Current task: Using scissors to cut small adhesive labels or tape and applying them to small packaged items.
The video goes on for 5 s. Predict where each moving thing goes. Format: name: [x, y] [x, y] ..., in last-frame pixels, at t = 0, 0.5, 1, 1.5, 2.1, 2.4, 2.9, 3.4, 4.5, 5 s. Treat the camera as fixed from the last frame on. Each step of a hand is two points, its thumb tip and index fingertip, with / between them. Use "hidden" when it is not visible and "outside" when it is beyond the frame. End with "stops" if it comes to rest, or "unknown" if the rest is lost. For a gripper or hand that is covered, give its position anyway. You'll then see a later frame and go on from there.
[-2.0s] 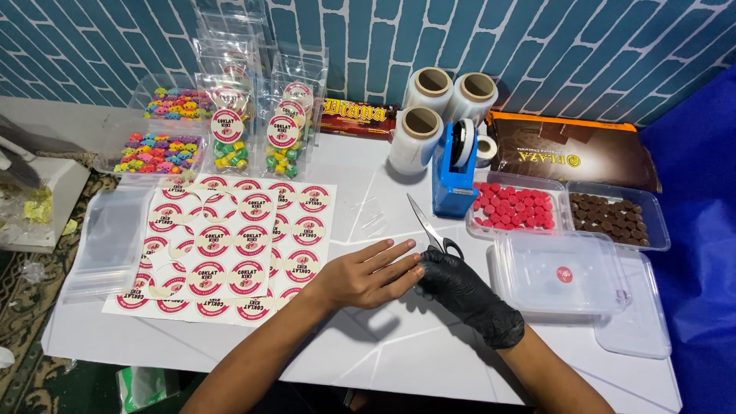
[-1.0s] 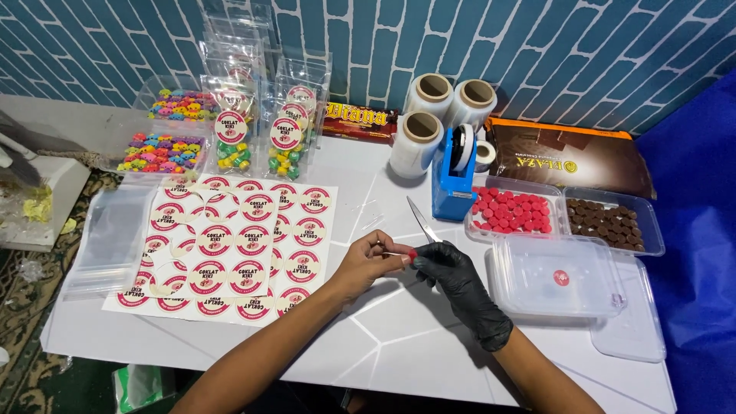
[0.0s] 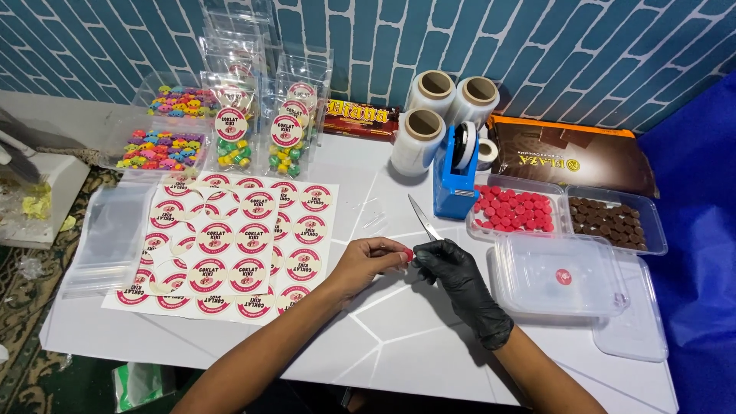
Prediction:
small red candy in clear wrap: [408, 254] [412, 260] [416, 265] [404, 245] [417, 256] [411, 267] [414, 265] [411, 272] [417, 261] [413, 260]
left hand: [410, 257]/[408, 249] [411, 262]/[414, 255] [414, 267]/[416, 260] [404, 250]/[405, 240] [409, 256]/[402, 230] [415, 271]/[417, 249] [406, 261]/[407, 259] [405, 262]/[408, 266] [408, 259]/[413, 257] [415, 267]/[412, 259]
right hand: [418, 255]/[416, 250] [423, 251]/[423, 250] [422, 254]/[424, 255] [426, 249]/[431, 239] [414, 263]/[416, 254] [410, 272]/[414, 262] [416, 269]/[417, 259] [412, 276]/[411, 269] [424, 264]/[416, 262] [420, 265]/[418, 253]

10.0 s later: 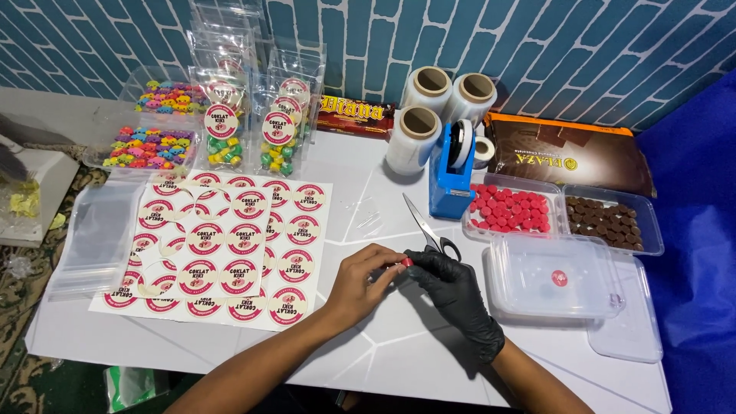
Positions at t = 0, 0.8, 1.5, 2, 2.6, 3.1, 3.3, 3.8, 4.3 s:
small red candy in clear wrap: [406, 262] [409, 262] [413, 260] [406, 269] [401, 276] [400, 276] [404, 272] [411, 267] [407, 276]
left hand: [403, 266]/[406, 257] [402, 265]/[406, 259] [402, 270]/[407, 255] [395, 276]/[390, 271] [397, 274]/[391, 290] [394, 274]/[385, 291] [397, 275]/[390, 287] [401, 271]/[406, 263] [399, 287]/[396, 281]
right hand: [406, 269]/[408, 255] [412, 267]/[406, 255] [413, 271]/[411, 251] [405, 273]/[402, 259] [401, 280]/[402, 269] [407, 278]/[400, 259] [409, 274]/[402, 261] [409, 277]/[413, 253] [401, 281]/[394, 271]

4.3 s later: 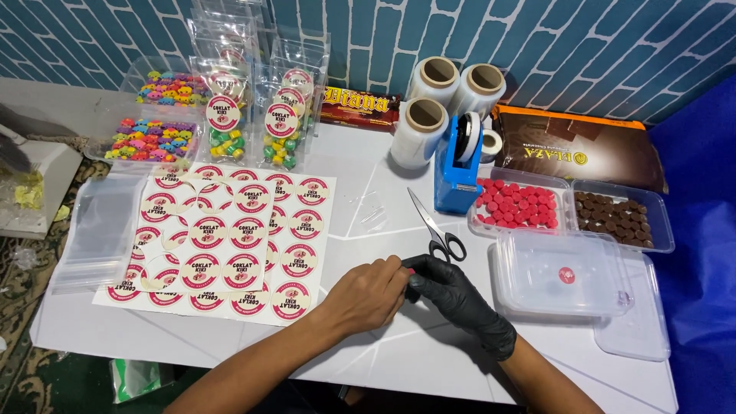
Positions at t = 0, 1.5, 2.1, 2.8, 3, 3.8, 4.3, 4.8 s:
small red candy in clear wrap: [411, 273] [403, 275] [401, 266] [401, 268] [402, 274] [405, 270] [401, 263] [397, 256]
left hand: [403, 284]/[400, 278] [398, 271]/[393, 284] [394, 267]/[390, 282] [391, 265]/[390, 280] [396, 270]/[395, 282] [396, 270]/[395, 283] [399, 270]/[397, 289] [387, 257]/[389, 273]
right hand: [405, 277]/[397, 267] [407, 270]/[400, 273] [419, 266]/[415, 245] [421, 262]/[413, 247] [405, 274]/[404, 269] [403, 277]/[400, 271] [403, 279]/[403, 267] [438, 258]/[450, 255]

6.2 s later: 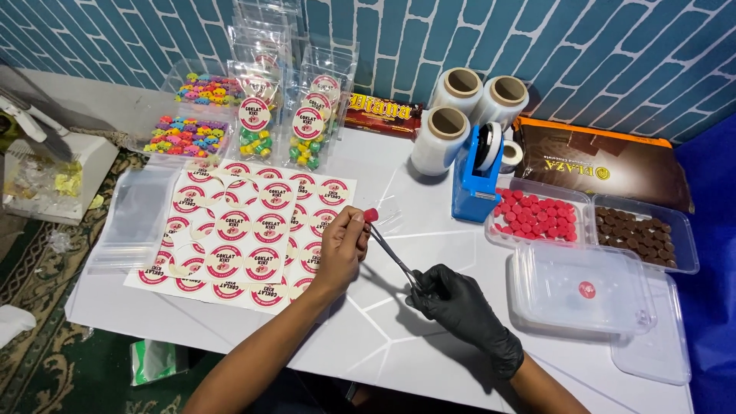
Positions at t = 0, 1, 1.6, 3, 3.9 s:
small red candy in clear wrap: [370, 215] [377, 220] [384, 228] [395, 232] [417, 218]
black-handled scissors: [404, 267] [402, 268] [407, 269] [415, 280] [455, 252]
left hand: [361, 215]/[366, 232] [367, 226]/[373, 235] [375, 232]/[387, 236] [387, 236]/[389, 248] [387, 235]/[387, 226]
right hand: [408, 299]/[425, 293] [404, 292]/[415, 288] [409, 293]/[420, 293] [415, 291]/[431, 310] [457, 277]/[475, 269]

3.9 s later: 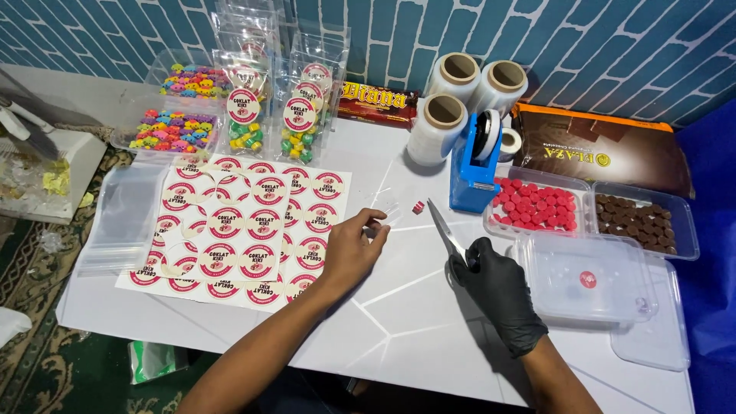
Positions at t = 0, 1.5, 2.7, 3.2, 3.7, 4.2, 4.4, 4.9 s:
strip of clear tape: hidden hidden [485, 185] [484, 192] [486, 187] [481, 199] [479, 200] [450, 204]
right hand: [455, 269]/[474, 261] [442, 263]/[467, 267] [488, 177]/[487, 181] [497, 181]/[494, 188] [494, 187]/[495, 189] [485, 197]/[483, 200] [480, 198]/[478, 200] [456, 206]/[453, 205]

